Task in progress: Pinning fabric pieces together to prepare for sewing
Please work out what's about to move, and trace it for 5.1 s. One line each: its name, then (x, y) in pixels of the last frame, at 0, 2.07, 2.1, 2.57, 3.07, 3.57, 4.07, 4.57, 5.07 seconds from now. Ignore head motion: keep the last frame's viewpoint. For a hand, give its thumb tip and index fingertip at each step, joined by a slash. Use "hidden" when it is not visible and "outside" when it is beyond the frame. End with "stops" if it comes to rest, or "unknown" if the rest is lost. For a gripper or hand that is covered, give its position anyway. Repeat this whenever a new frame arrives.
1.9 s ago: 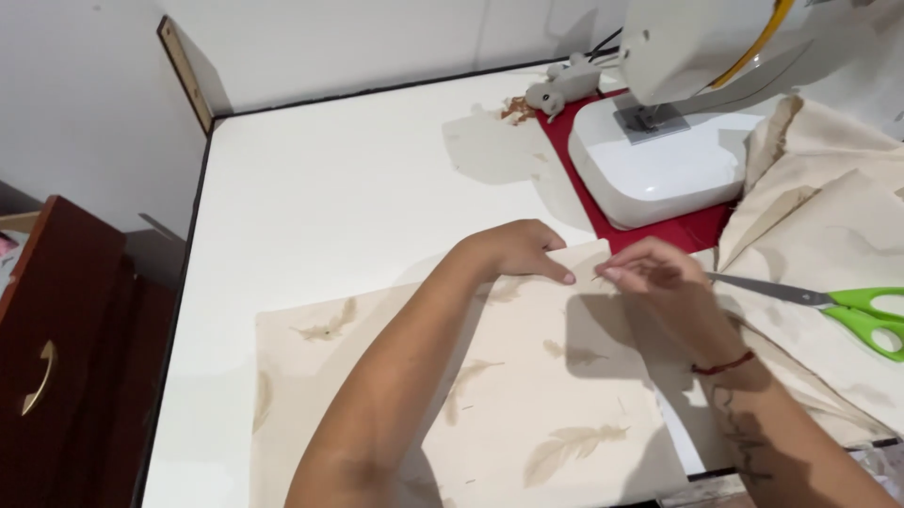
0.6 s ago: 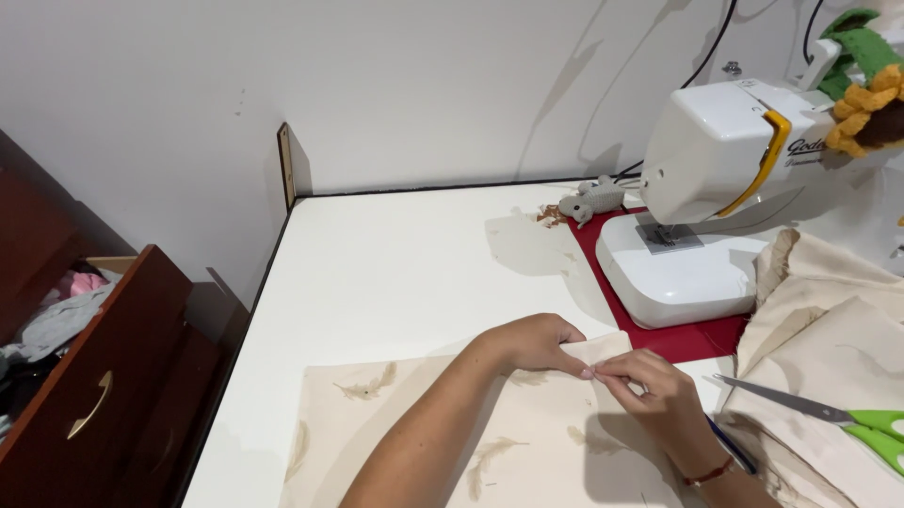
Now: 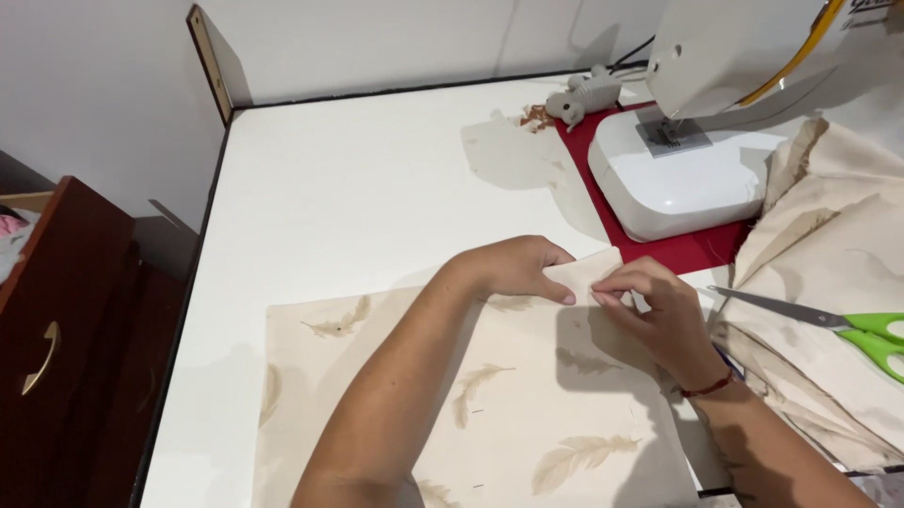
cream feather-print fabric panel: (473, 402) (462, 392) (464, 392) (515, 433) (436, 339) (318, 438) (413, 479) (472, 405) (447, 416)
sewing pin: (592, 292) (585, 291) (587, 289) (657, 260) (351, 387) outside outside outside hidden
left hand: (574, 308)/(572, 294) (500, 285)/(489, 289) (499, 290)/(486, 292) (437, 379)/(422, 388) outside outside/(217, 498) outside outside outside/(315, 507)
right hand: (591, 294)/(591, 288) outside outside outside (736, 141)/(674, 56) outside outside outside (574, 500)/(536, 443)

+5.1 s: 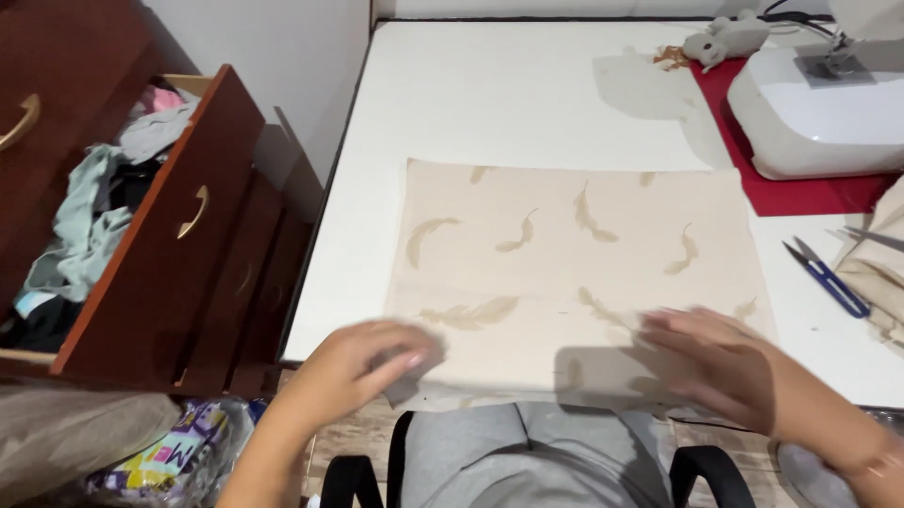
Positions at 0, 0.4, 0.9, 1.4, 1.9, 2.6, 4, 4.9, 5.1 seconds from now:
cream feather-print fabric panel: (572, 289) (579, 285) (574, 285) (573, 272) (571, 264) (569, 263) (571, 256) (568, 247) (569, 247)
left hand: (420, 356)/(443, 345) (492, 250)/(477, 203) (442, 229)/(420, 183) (453, 211)/(431, 161) (451, 207)/(425, 156) (506, 178)/(503, 178) (516, 182)/(515, 177) (518, 168)/(503, 174) (499, 167)/(473, 171)
right hand: (676, 390)/(648, 332) (589, 302)/(573, 250) (683, 242)/(708, 189) (661, 216)/(688, 165) (683, 217)/(694, 158) (535, 172)/(534, 176) (538, 187)/(548, 188) (538, 160)/(550, 170) (549, 169)/(553, 181)

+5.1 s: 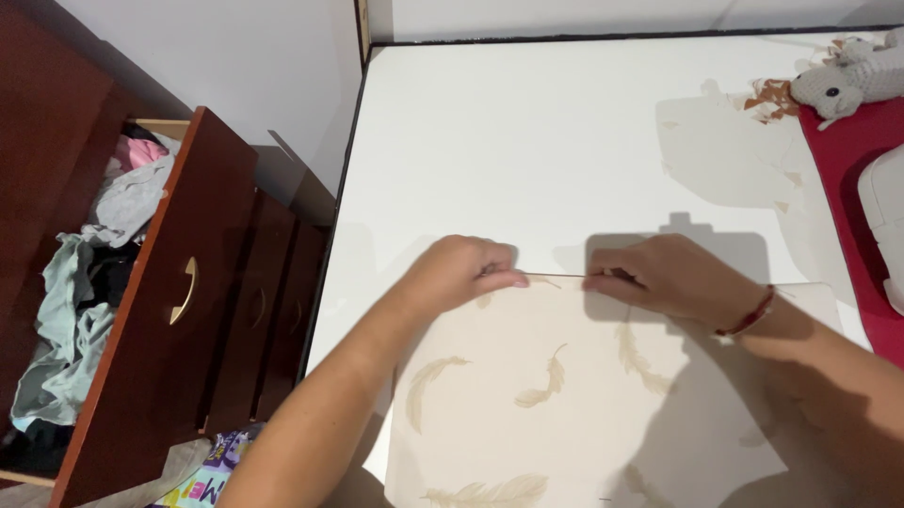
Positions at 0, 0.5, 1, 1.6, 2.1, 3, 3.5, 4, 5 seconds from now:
cream feather-print fabric panel: (614, 409) (609, 417) (623, 424) (621, 423) (618, 420) (625, 415) (619, 407) (622, 408) (624, 448)
left hand: (525, 283)/(490, 283) (485, 273)/(449, 275) (693, 282)/(682, 284) (726, 300)/(699, 299) (719, 282)/(720, 290) (707, 277)/(691, 287) (693, 284)/(671, 287) (496, 285)/(480, 281) (455, 332)/(431, 275)
right hand: (591, 284)/(596, 289) (661, 272)/(670, 281) (747, 294)/(730, 300) (754, 299)/(760, 302) (753, 287)/(760, 286) (771, 266)/(832, 278) (737, 277)/(764, 275) (736, 286)/(743, 272) (739, 368)/(774, 292)

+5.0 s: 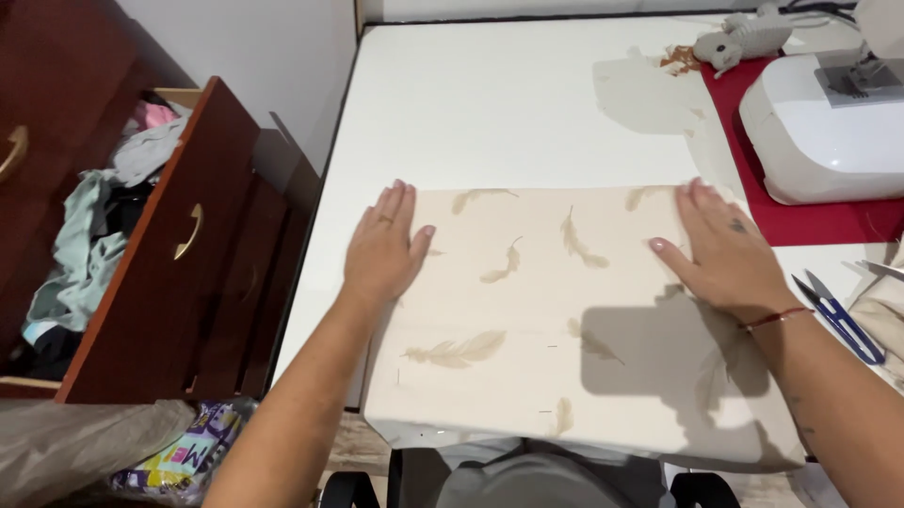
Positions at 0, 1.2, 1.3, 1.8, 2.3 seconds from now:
blue thread snips: (840, 319) (713, 211) (592, 196) (541, 200) (813, 304)
left hand: (431, 225)/(412, 186) (408, 192)/(409, 192) (405, 184)/(405, 184) (330, 158)/(272, 138) (389, 161)/(391, 155)
right hand: (654, 240)/(680, 187) (704, 205)/(691, 171) (596, 225)/(599, 190) (537, 217)/(540, 209) (803, 318)/(808, 276)

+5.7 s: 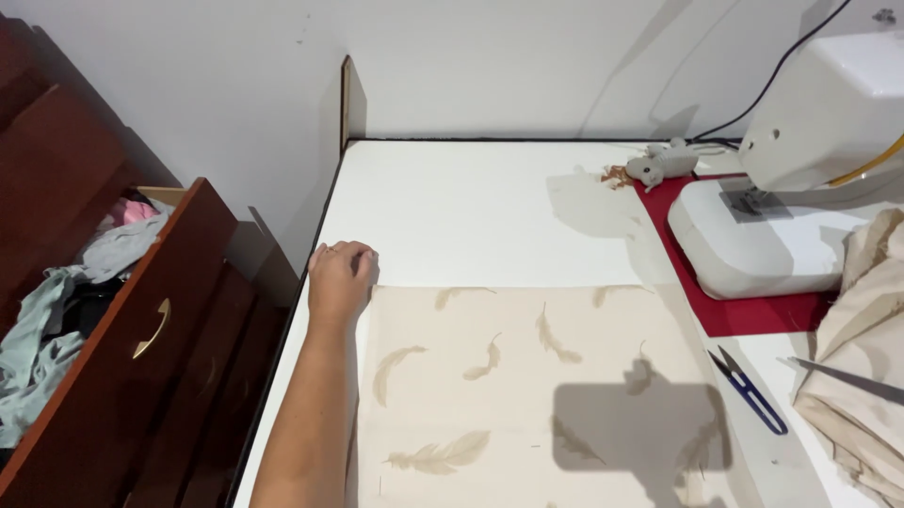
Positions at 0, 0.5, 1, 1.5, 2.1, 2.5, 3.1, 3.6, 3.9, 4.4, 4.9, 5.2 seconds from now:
sewing pin: hidden hidden hidden (434, 307) (430, 313) (431, 315) (432, 317) (432, 319) (433, 322) (428, 318) (422, 318) (418, 318)
black-headed sewing pin: hidden hidden hidden (474, 367) (474, 367) (474, 367) (474, 367) (474, 367) (474, 367) (474, 367) (483, 374) (647, 301)
left hand: (370, 255)/(373, 255) (370, 255)/(373, 255) (381, 258)/(387, 253) (405, 305)/(396, 294) (411, 330)/(408, 313) (414, 328)/(415, 312) (405, 331)/(416, 313) (411, 331)/(423, 318) (415, 340)/(426, 328) (406, 329)/(414, 317) (492, 295)/(480, 296) (565, 306)/(542, 299)

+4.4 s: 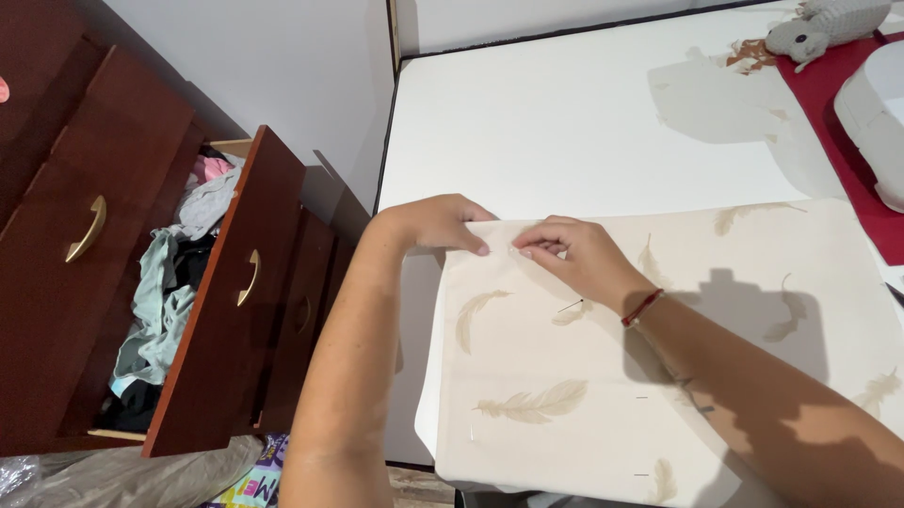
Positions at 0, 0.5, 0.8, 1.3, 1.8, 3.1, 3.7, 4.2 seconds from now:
black-headed sewing pin: (572, 305) (578, 309) (810, 214) (847, 222) (828, 224) (822, 231) (813, 226) (808, 216)
left hand: (488, 263)/(495, 249) (586, 220)/(570, 221) (682, 227)/(650, 220) (789, 225)/(768, 215) (789, 232)/(776, 222) (783, 243)/(792, 238) (774, 239)/(786, 228) (718, 209)/(739, 166)
right hand: (527, 255)/(523, 248) (588, 320)/(592, 310) (802, 213)/(792, 209) (863, 228)/(856, 215) (856, 233)/(846, 223) (837, 234)/(858, 198) (834, 228)/(837, 199) (863, 246)/(876, 171)

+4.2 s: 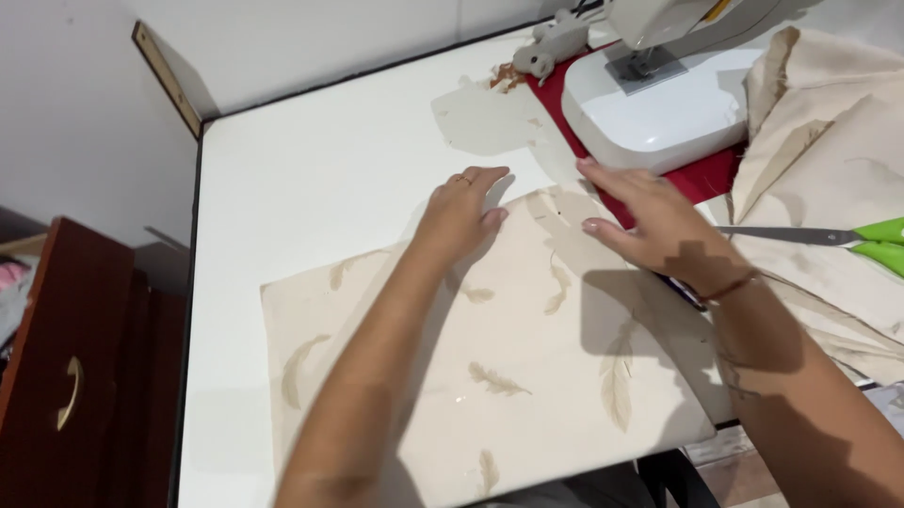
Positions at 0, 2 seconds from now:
cream feather-print fabric panel: (480, 367) outside
black-headed sewing pin: (557, 213) outside
right hand: (587, 231)/(581, 170) outside

